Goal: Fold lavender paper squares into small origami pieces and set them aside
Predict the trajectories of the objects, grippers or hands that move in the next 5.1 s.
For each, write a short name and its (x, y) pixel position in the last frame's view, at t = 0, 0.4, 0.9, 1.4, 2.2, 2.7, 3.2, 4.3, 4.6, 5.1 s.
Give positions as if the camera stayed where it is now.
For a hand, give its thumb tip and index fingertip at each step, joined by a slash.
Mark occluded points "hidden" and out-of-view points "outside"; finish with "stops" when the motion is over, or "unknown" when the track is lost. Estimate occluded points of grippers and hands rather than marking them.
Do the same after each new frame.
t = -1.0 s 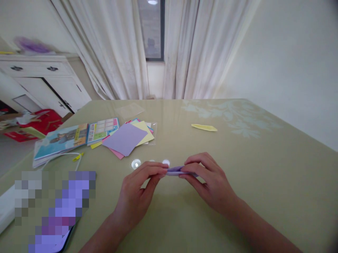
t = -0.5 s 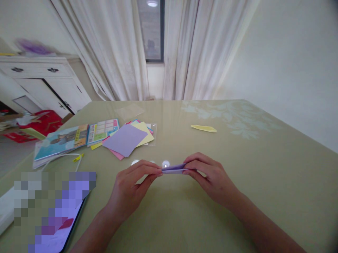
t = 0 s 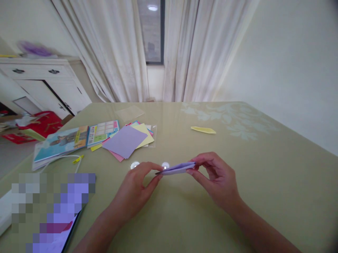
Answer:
lavender origami boat: (176, 169) (173, 183) (173, 186) (174, 185) (172, 186) (175, 186) (177, 185) (174, 183) (175, 183) (176, 174)
left hand: (161, 175)/(165, 170) (174, 184)/(178, 186) (171, 183)/(175, 185) (172, 183)/(174, 182) (175, 186)/(176, 187) (175, 188)/(179, 191) (174, 187)/(179, 188) (174, 182)/(174, 189) (173, 181)/(175, 195) (168, 176)/(174, 173)
right hand: (189, 170)/(193, 161) (177, 188)/(176, 178) (181, 188)/(176, 179) (181, 187)/(174, 182) (180, 184)/(175, 182) (183, 185)/(173, 183) (182, 185)/(176, 188) (183, 171)/(179, 178) (184, 167)/(182, 172) (189, 159)/(186, 163)

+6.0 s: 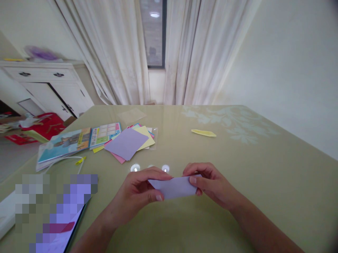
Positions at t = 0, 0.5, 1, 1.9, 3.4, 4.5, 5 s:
lavender origami boat: (175, 187) (177, 199) (171, 177) (170, 170) (182, 176) (175, 170) (177, 165)
left hand: (166, 195)/(169, 179) (159, 192)/(168, 177) (161, 177)/(161, 155) (161, 176)/(162, 168) (172, 185)/(177, 181) (155, 166)/(159, 165) (151, 162)/(152, 158)
right hand: (189, 179)/(185, 178) (196, 214)/(196, 202) (189, 185)/(183, 186) (186, 173)/(181, 170) (182, 185)/(177, 186) (187, 173)/(187, 170) (191, 164)/(190, 168)

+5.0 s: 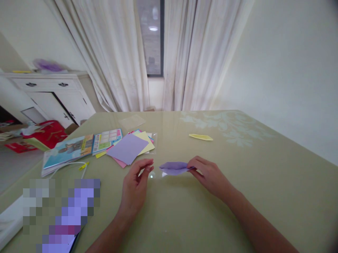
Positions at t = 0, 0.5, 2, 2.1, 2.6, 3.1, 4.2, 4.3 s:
lavender origami boat: (175, 168) (217, 136) stops
lavender paper square: (128, 149) (128, 149) (171, 170) (170, 166) (180, 181) (181, 184) (179, 191) (179, 191)
left hand: (151, 165)/(152, 162) (151, 167)/(153, 163) (171, 188)/(174, 180) (171, 191)/(174, 178) (170, 191)/(173, 193) (166, 181)/(168, 183) (165, 193)/(166, 191) (165, 193)/(166, 190)
right hand: (189, 167)/(188, 171) (219, 145)/(220, 139) (186, 173)/(180, 174) (187, 174)/(183, 179) (190, 193)/(188, 193) (192, 183)/(195, 187) (190, 184)/(189, 179) (190, 184)/(188, 179)

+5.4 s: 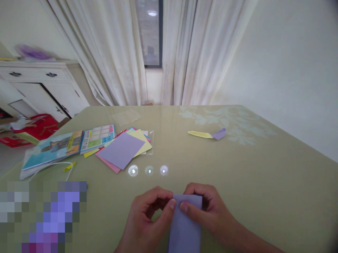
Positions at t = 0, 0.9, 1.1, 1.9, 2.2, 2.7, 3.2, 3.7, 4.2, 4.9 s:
lavender paper square: (185, 226) (181, 225) (180, 222) (172, 220) (167, 209) (169, 233) (165, 212) (162, 195) (171, 173) (164, 183)
left hand: (176, 200)/(177, 204) (170, 198)/(173, 203) (168, 194)/(170, 200) (163, 182)/(162, 184) (154, 172)/(155, 170) (167, 188)/(167, 194) unknown
right hand: (179, 204)/(189, 210) (185, 193)/(191, 204) (187, 186)/(187, 202) (181, 186)/(184, 204) (172, 177)/(183, 195) (163, 198)/(174, 213) (175, 175)/(171, 185) (166, 187)/(180, 203) (176, 168)/(174, 175) (163, 194)/(172, 163)

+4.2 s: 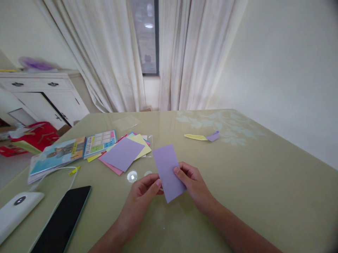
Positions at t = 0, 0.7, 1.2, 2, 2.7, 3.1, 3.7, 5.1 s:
lavender paper square: (169, 173) (163, 182) (159, 182) (179, 175) (176, 185) (168, 188) stops
left hand: (163, 179)/(168, 179) (165, 184)/(161, 192) (166, 184)/(159, 193) (146, 167)/(149, 158) (166, 195)/(171, 197) (163, 211)/(168, 210) (160, 196)/(162, 199) (160, 193)/(160, 196)
right hand: (174, 168)/(172, 175) (162, 191)/(169, 164) (163, 196)/(166, 165) (189, 174)/(178, 163) (180, 185)/(169, 177) (177, 209)/(175, 199) (182, 199)/(186, 204) (189, 194)/(190, 195)

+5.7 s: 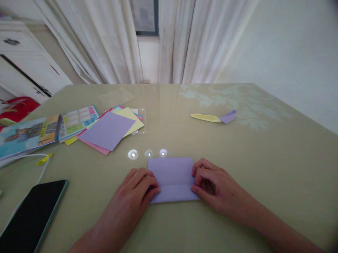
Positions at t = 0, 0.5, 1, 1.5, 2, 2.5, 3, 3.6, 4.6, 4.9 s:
left hand: (159, 185)/(158, 188) (155, 186)/(161, 189) (147, 189)/(165, 191) (147, 223)/(170, 202) unknown
right hand: (194, 187)/(200, 192) (195, 187)/(202, 194) (196, 186)/(204, 194) (195, 185)/(204, 193) (195, 184)/(203, 193) (183, 232)/(170, 203) outside/(188, 199) outside/(191, 199) (177, 209)/(173, 184) (183, 214)/(177, 191)

